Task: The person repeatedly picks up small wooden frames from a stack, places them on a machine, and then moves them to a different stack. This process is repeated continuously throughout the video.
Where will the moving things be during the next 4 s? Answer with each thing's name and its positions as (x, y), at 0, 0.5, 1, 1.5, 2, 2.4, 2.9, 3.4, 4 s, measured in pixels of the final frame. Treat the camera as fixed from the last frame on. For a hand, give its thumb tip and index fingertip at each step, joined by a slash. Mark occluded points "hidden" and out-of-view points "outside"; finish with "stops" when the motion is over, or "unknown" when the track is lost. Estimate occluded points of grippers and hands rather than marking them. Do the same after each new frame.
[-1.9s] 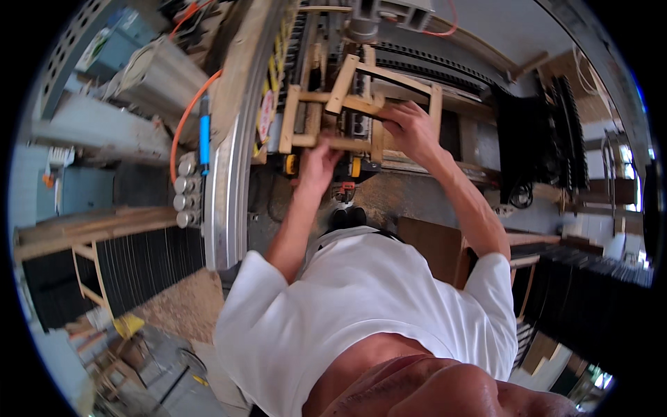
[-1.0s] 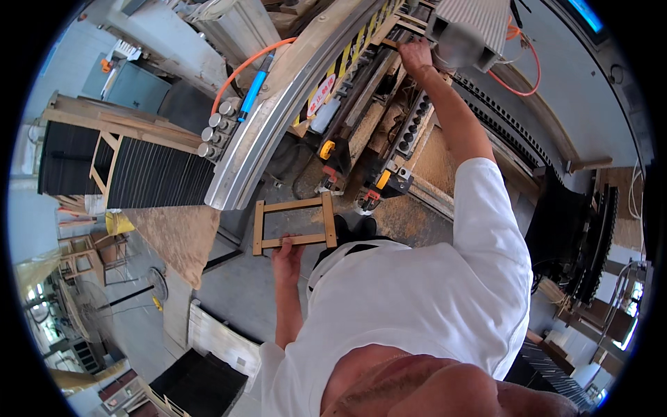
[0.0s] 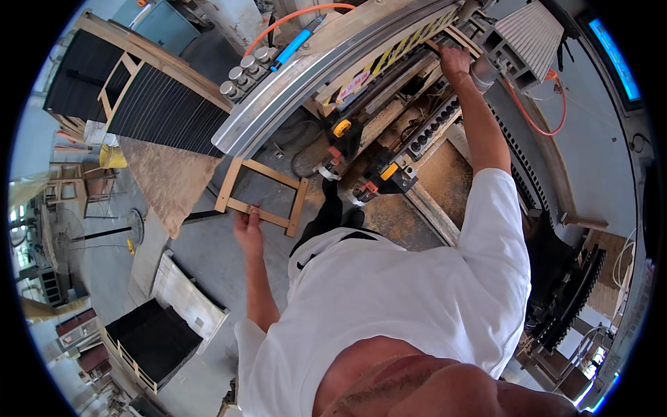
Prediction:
small wooden frame: (263, 195) (175, 199) (107, 96) (117, 84) stops
small wooden frame: (453, 42) (450, 38) (456, 47) (456, 47) (456, 47) (456, 47) (456, 47) (455, 59) (375, 150)
small wooden frame: hidden hidden hidden (429, 381) (429, 381) (429, 381) (437, 376) (478, 296) (431, 102)
left hand: (255, 209)/(250, 204) (161, 230)/(155, 219) (86, 117)/(89, 113) (129, 95)/(123, 83) (117, 86)/(104, 81) (300, 217)/(305, 209) (410, 100)/(412, 97) (438, 42)/(438, 54) (351, 164)/(358, 156)
right hand: (446, 55)/(443, 52) (435, 46)/(434, 43) (362, 161)/(362, 152) (362, 230)/(366, 221) (378, 293)/(384, 286) (418, 375)/(428, 377) (428, 380)/(437, 379) (450, 313)/(459, 307) (420, 115)/(418, 104)

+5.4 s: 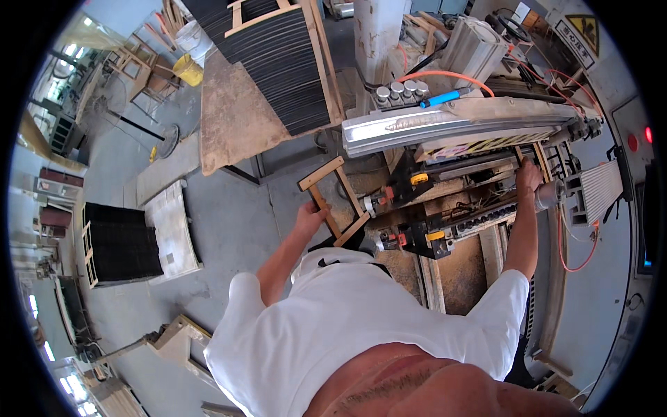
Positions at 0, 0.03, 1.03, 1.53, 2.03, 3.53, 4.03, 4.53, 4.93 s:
small wooden frame: (335, 201) (333, 199) (238, 13) (248, 5) (246, 4) (256, 6) stops
small wooden frame: (533, 160) (533, 157) (532, 166) (532, 166) (532, 166) (532, 166) (528, 164) (457, 203) (388, 211)
small wooden frame: hidden hidden hidden hidden hidden outside (466, 349) (509, 210) (517, 168)
left hand: (327, 209)/(326, 202) (326, 208)/(325, 200) (217, 16)/(222, 18) (253, 4)/outside (274, 23)/(277, 8) (478, 190)/(478, 187) (524, 160)/(518, 166) (434, 204)/(440, 202) (360, 220)/(366, 215)
right hand: (524, 166)/(525, 161) (524, 166)/(525, 162) (450, 199)/(456, 191) (407, 236)/(412, 233) (384, 266)/(390, 262) outside (433, 362)/(443, 358) (489, 220)/(493, 214) (502, 174)/(502, 165)

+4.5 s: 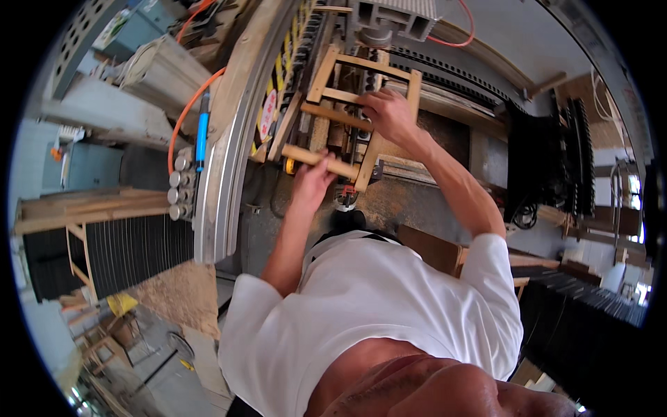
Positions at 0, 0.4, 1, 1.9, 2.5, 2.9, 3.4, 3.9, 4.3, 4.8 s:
small wooden frame: (331, 141) (306, 221) (277, 252) (177, 322) (79, 247) (77, 261) stops
small wooden frame: (367, 83) (331, 47) (330, 23) (328, 24) (335, 27) (335, 27) (335, 27) (335, 27) (335, 27) (339, 33)
small wooden frame: (503, 305) (503, 305) (503, 305) (503, 305) (503, 305) (503, 305) (503, 305) (501, 304) (510, 293) (492, 224)
left hand: (324, 159)/(326, 150) (306, 244)/(305, 234) (284, 261)/(280, 256) (192, 348)/(181, 339) (74, 271)/(81, 271) (89, 261)/(78, 254) (89, 282)/(78, 279) (323, 242)/(321, 232) (318, 102)/(326, 103) (318, 30)/(329, 40)
right hand: (367, 110)/(363, 102) (330, 66)/(321, 61) (332, 38)/(324, 36) (327, 32)/(327, 25) (342, 161)/(342, 152) (368, 208)/(368, 200) (436, 258)/(440, 250) (487, 307)/(496, 303) (499, 305)/(508, 299) (479, 254)/(486, 242)

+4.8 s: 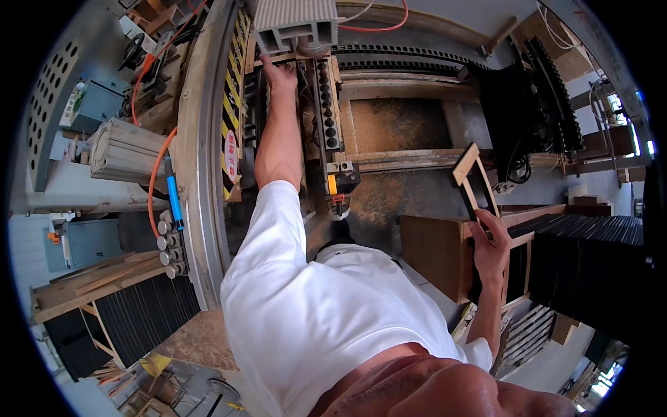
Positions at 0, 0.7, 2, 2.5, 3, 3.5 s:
small wooden frame: (281, 52) (303, 201) (282, 274) (223, 357) (100, 344) (99, 344)
small wooden frame: (479, 193) (292, 96) (275, 40) (271, 41) (240, 92) (240, 92)
left hand: (261, 56)/(276, 61) (302, 221)/(302, 209) (290, 288)/(284, 286) (236, 374)/(230, 369) (103, 359)/(102, 355) (97, 334)/(88, 332)
right hand: (475, 226)/(479, 212) (301, 113)/(290, 108) (277, 56)/(270, 53) (263, 55)/(260, 49) (289, 194)/(284, 184) (329, 225)/(327, 215)

